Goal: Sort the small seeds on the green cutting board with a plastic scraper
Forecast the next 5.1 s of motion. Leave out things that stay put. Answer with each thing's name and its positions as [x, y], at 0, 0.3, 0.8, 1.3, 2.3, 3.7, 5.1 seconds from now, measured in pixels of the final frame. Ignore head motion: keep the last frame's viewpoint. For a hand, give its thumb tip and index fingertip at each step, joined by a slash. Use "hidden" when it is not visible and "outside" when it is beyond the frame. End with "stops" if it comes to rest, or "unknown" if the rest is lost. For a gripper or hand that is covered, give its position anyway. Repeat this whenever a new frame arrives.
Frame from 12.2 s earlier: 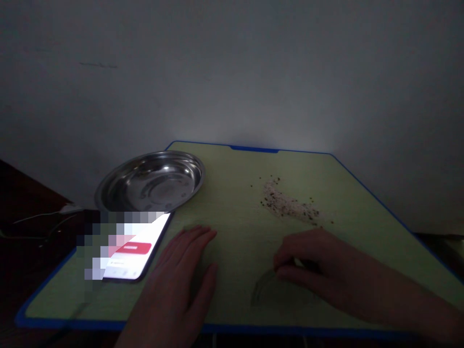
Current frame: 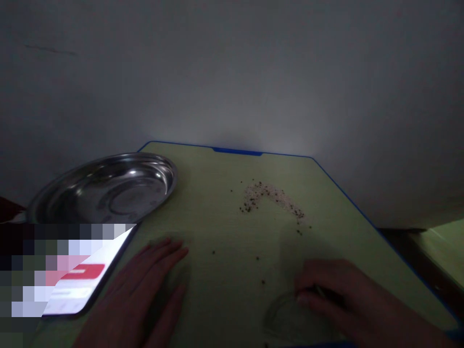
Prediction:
clear plastic protractor scraper: [294, 317] [297, 317] [298, 278] [299, 298] [268, 321] [280, 273] [263, 262]
right hand: [298, 293]/[298, 306] [302, 295]/[305, 311] [299, 259]/[303, 275] [299, 276]/[302, 292] [280, 303]/[278, 317] [282, 250]/[282, 263] [270, 243]/[271, 254]

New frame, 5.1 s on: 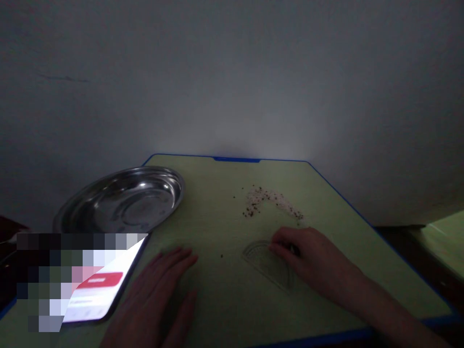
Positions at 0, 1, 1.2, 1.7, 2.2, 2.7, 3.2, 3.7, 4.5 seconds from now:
clear plastic protractor scraper: [268, 262] [243, 292] [261, 317] [277, 346] outside [345, 307] [346, 239] [290, 237] [319, 283]
left hand: [186, 299]/[191, 260] [189, 294]/[191, 258] [190, 296]/[192, 259] [193, 289]/[197, 258] [195, 283]/[199, 254] [197, 280]/[199, 252] [199, 270]/[197, 245] [199, 267]/[197, 243] [199, 271]/[197, 245]
right hand: [273, 244]/[275, 254] [256, 308]/[254, 316] [278, 337]/[279, 347] outside outside [387, 320]/[363, 314] [359, 230]/[355, 238] [302, 229]/[300, 235] [328, 271]/[324, 277]

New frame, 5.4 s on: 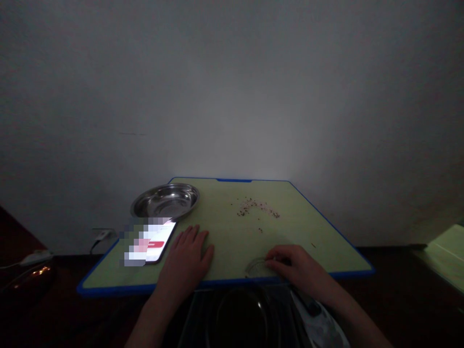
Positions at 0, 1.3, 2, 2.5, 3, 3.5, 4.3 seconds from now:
clear plastic protractor scraper: [260, 269] [268, 259] [271, 231] [274, 238] [279, 244] [283, 234] [272, 240]
small cluster of dark seeds: [260, 230] [260, 230] [259, 230] [250, 235] stops
left hand: [209, 246]/[206, 234] [210, 247]/[207, 234] [209, 247]/[206, 234] [211, 249]/[206, 234] [210, 260]/[206, 237] [207, 264]/[206, 236] [211, 261]/[207, 236]
right hand: [268, 262]/[265, 267] [270, 244]/[269, 251] [273, 220]/[276, 227] [274, 227]/[277, 235] [276, 233]/[278, 240] [280, 222]/[282, 232] [271, 232]/[272, 241]

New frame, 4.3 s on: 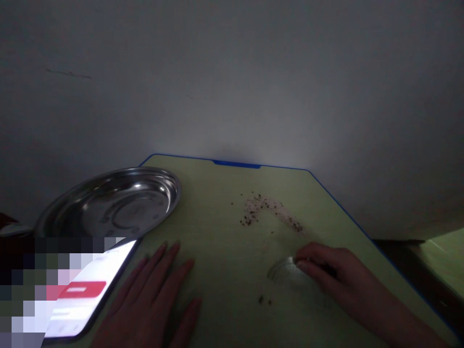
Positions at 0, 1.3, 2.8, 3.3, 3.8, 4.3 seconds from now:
clear plastic protractor scraper: [296, 278] [294, 294] [290, 286] [284, 296] [298, 322] outside
small cluster of dark seeds: [262, 301] [262, 301] [262, 301] [262, 301] [262, 301] outside
right hand: [296, 264]/[296, 277] [298, 277]/[292, 290] [292, 268]/[285, 277] [289, 278]/[286, 290] [302, 300]/[298, 315] [293, 321]/[288, 336]

